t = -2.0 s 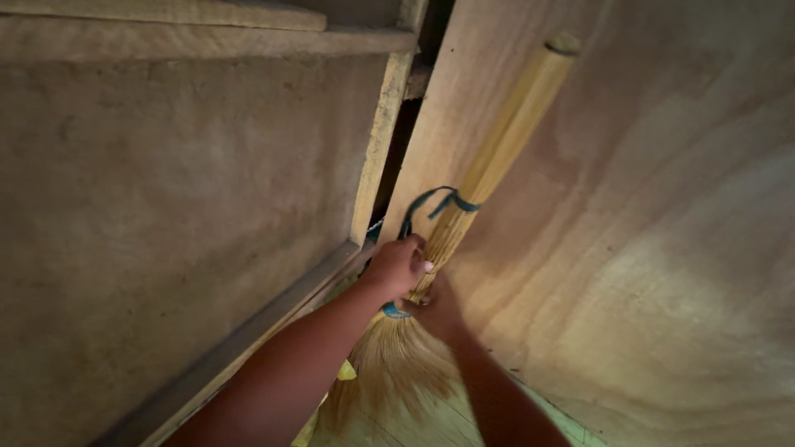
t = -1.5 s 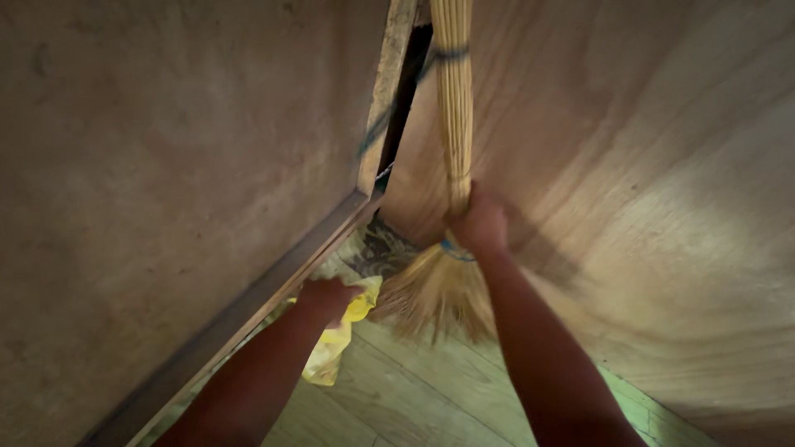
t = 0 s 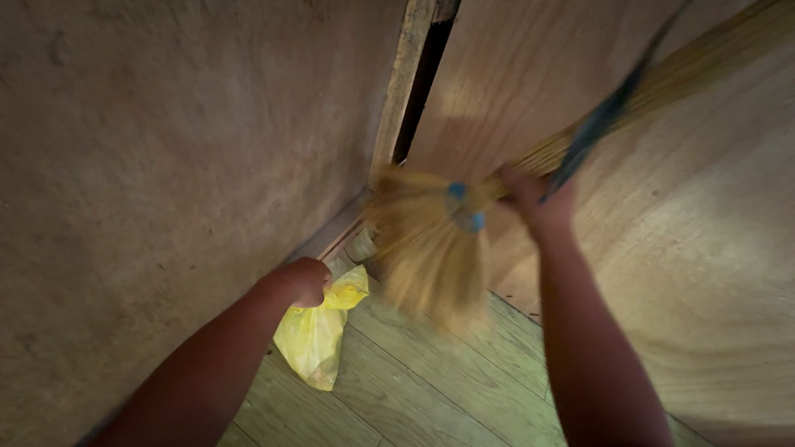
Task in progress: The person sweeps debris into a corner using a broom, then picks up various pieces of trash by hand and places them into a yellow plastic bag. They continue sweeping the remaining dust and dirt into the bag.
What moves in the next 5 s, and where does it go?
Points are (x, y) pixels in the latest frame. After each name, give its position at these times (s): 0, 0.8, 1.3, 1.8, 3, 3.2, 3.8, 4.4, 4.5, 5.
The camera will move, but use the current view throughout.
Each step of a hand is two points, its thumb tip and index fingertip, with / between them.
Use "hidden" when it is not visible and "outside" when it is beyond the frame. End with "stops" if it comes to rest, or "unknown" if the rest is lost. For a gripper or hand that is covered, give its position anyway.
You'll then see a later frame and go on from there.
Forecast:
straw broom with blue binding: (484, 196) (476, 214) (554, 170) (596, 225) (485, 216) (486, 179) (467, 226) (534, 208) (493, 222) (509, 173)
yellow plastic bag: (317, 333) (318, 329) (322, 334) (327, 333) (327, 332) (328, 326) stops
left hand: (310, 297)/(326, 289) (318, 297)/(332, 289) (323, 300)/(339, 291) (324, 300)/(337, 295) (352, 295)/(356, 258) (348, 291)/(354, 256) (340, 289)/(344, 257) (346, 289)/(350, 262) (348, 290)/(352, 263) (346, 299)/(363, 257)
right hand: (498, 172)/(506, 172) (519, 210)/(515, 208) (614, 183)/(619, 173) (649, 203)/(643, 205) (474, 215)/(490, 214) (490, 169)/(504, 169) (461, 217)/(476, 219) (517, 201)/(545, 193) (476, 214)/(497, 209) (518, 164)/(531, 151)

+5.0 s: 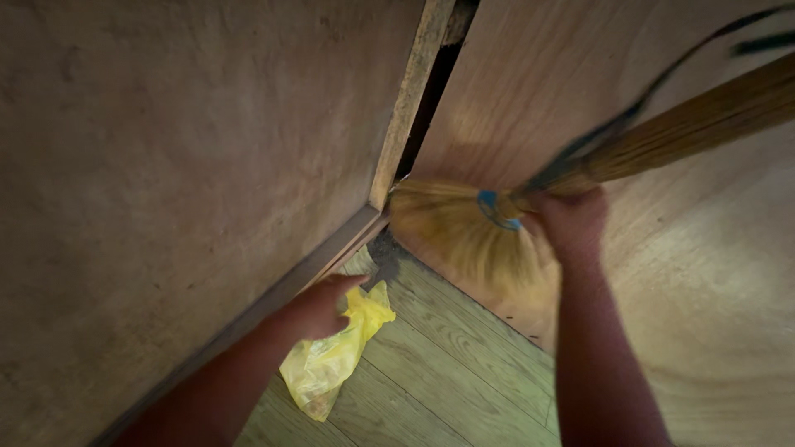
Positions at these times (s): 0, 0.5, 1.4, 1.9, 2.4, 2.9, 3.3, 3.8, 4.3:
straw broom with blue binding: (519, 201) (471, 230) (545, 221) (548, 235) (553, 245) (498, 244) (549, 205) (540, 211) (539, 229)
yellow plastic bag: (330, 351) (343, 360) (373, 340) (374, 347) (378, 336) (366, 340) stops
wood-patterned vinyl floor sheet: (416, 382) (416, 382) (416, 382) (416, 382) (436, 376) (435, 379) (447, 365) (454, 369) (457, 369)
left hand: (345, 322)/(365, 278) (331, 351)/(350, 338) (372, 268)/(368, 267) (373, 267)/(369, 262) (372, 263)/(368, 266) (360, 267)/(359, 268) (358, 282)/(360, 282) (359, 292)/(361, 289) (359, 290)/(362, 287)
right hand: (528, 193)/(542, 180) (466, 225)/(481, 221) (587, 219)/(600, 211) (591, 238)/(602, 228) (601, 239)/(605, 233) (530, 240)/(534, 237) (578, 223)/(579, 224) (577, 235)/(581, 229) (571, 262)/(576, 252)

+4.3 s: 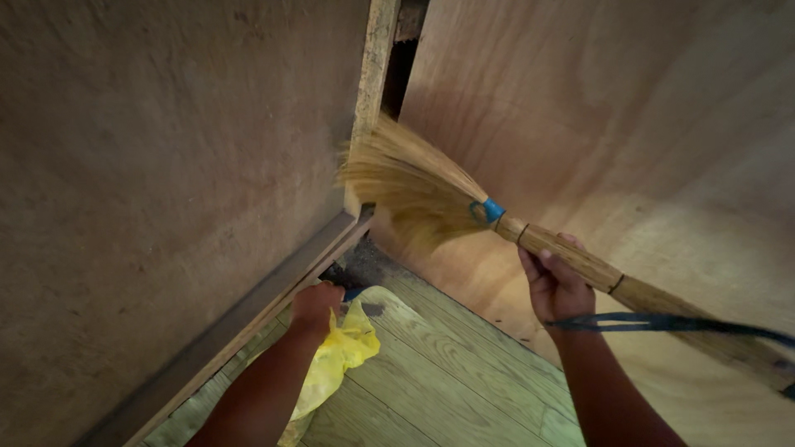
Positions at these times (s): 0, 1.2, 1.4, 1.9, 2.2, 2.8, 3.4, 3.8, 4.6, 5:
straw broom with blue binding: (507, 226) (438, 301) (431, 309) (406, 337) (400, 329) (466, 290) (494, 278) (498, 286) (452, 298) (483, 275)
wood-patterned vinyl floor sheet: (429, 385) (407, 383) (407, 383) (407, 383) (407, 383) (405, 381) (415, 396) (416, 401) (418, 388) (419, 373)
left hand: (333, 305)/(336, 301) (367, 293)/(357, 302) (382, 290)/(381, 292) (377, 301)/(394, 284) (377, 301)/(391, 284) (333, 304)/(337, 303) (332, 300)/(337, 300) (332, 304)/(335, 306) stops
right hand: (543, 257)/(547, 247) (475, 317)/(467, 320) (465, 334)/(455, 331) (416, 376)/(427, 312) (409, 383)/(415, 324) (480, 319)/(479, 294) (502, 304)/(500, 282) (498, 299)/(501, 287) (456, 306)/(459, 288) (488, 292)/(489, 273)

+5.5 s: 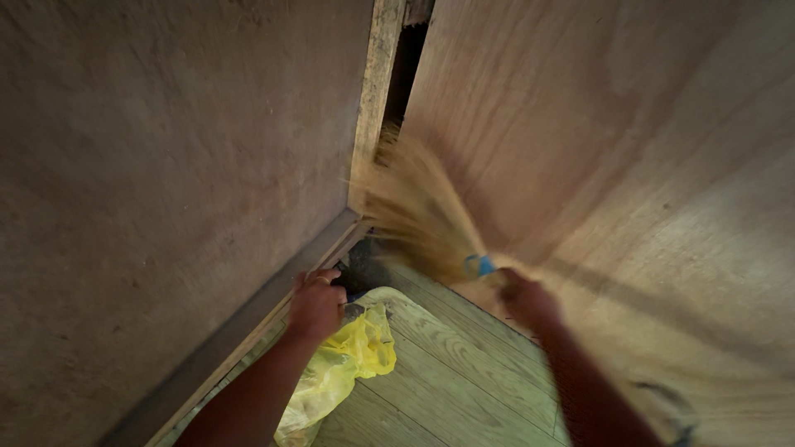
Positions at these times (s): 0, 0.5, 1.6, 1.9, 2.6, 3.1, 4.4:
straw broom with blue binding: (489, 274) (502, 279) (507, 271) (447, 300) (475, 288) (462, 307) (489, 325)
yellow plastic bag: (338, 368) (338, 368) (338, 368) (338, 368) (338, 368) (336, 375) (292, 427)
wood-patterned vinyl floor sheet: (435, 387) (441, 391) (435, 393) (429, 386) (433, 391) (431, 401) (422, 377)
left hand: (338, 307)/(342, 304) (341, 307)/(344, 304) (339, 305)/(342, 304) (340, 305)/(343, 304) (337, 303)/(339, 302) (338, 298)/(338, 283) (308, 386)/(318, 380)
right hand: (492, 291)/(493, 276) (505, 295)/(504, 281) (510, 285)/(509, 267) (454, 306)/(454, 289) (487, 299)/(481, 283) (475, 314)/(471, 298) (496, 344)/(490, 322)

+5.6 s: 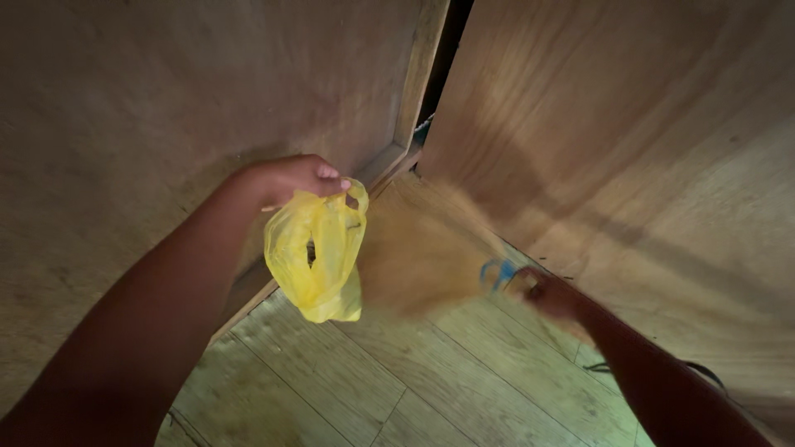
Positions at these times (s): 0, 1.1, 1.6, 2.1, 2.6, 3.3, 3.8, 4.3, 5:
straw broom with blue binding: (509, 281) (560, 204) (557, 238) (516, 243) (531, 229) (522, 216) (544, 202) (566, 189) (569, 192)
yellow plastic bag: (316, 253) (370, 282) (393, 280) (386, 278) (385, 270) stops
wood-patterned vinyl floor sheet: (404, 360) (404, 360) (404, 360) (464, 291) (473, 284) (471, 283) (476, 280) stops
left hand: (344, 191)/(342, 203) (392, 227)/(381, 222) (400, 202)/(404, 192) (397, 198)/(395, 200) stops
right hand: (516, 294)/(511, 277) (566, 218)/(568, 200) (557, 251)/(565, 234) (524, 248)/(522, 238) (535, 240)/(532, 227) (526, 215)/(526, 214) (542, 209)/(543, 207) (566, 196)/(573, 186) (563, 204)/(569, 192)

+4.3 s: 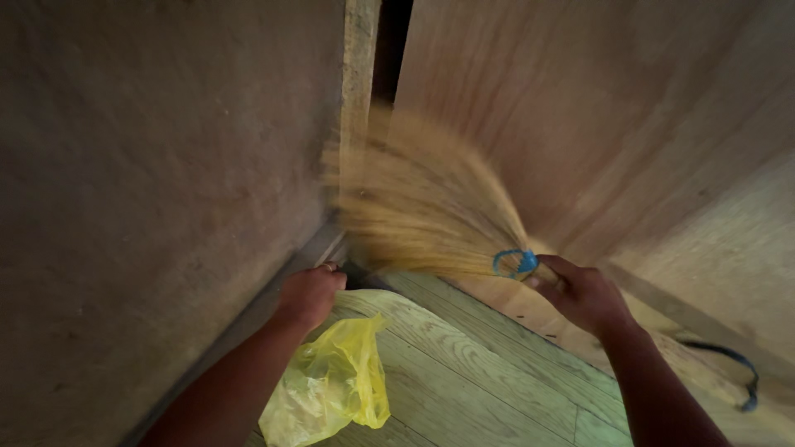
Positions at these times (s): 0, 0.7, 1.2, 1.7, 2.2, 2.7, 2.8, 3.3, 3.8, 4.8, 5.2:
straw broom with blue binding: (527, 268) (530, 270) (522, 272) (514, 276) (506, 290) (479, 307) (508, 290) (481, 301) (489, 305) (501, 301) (483, 304)
yellow plastic bag: (328, 382) (332, 383) (333, 383) (331, 380) (333, 381) (333, 378) (335, 375) (335, 374) (329, 374) (345, 380) (340, 381)
left hand: (329, 287)/(338, 287) (335, 284)/(340, 285) (331, 279)/(334, 280) (331, 280)/(332, 282) (335, 273)/(332, 276) (336, 274)/(334, 278) (335, 275)/(333, 277) (338, 269)/(338, 270) (317, 277)/(324, 269) (352, 278)/(353, 268) (350, 274)/(350, 274)
right hand: (527, 280)/(534, 261) (526, 287)/(531, 267) (519, 285)/(525, 265) (516, 291)/(516, 271) (505, 301)/(507, 281) (485, 312)/(488, 298) (505, 299)/(505, 280) (485, 306)/(487, 291) (493, 311)/(494, 297) (499, 308)/(506, 298) (479, 300)/(484, 303)

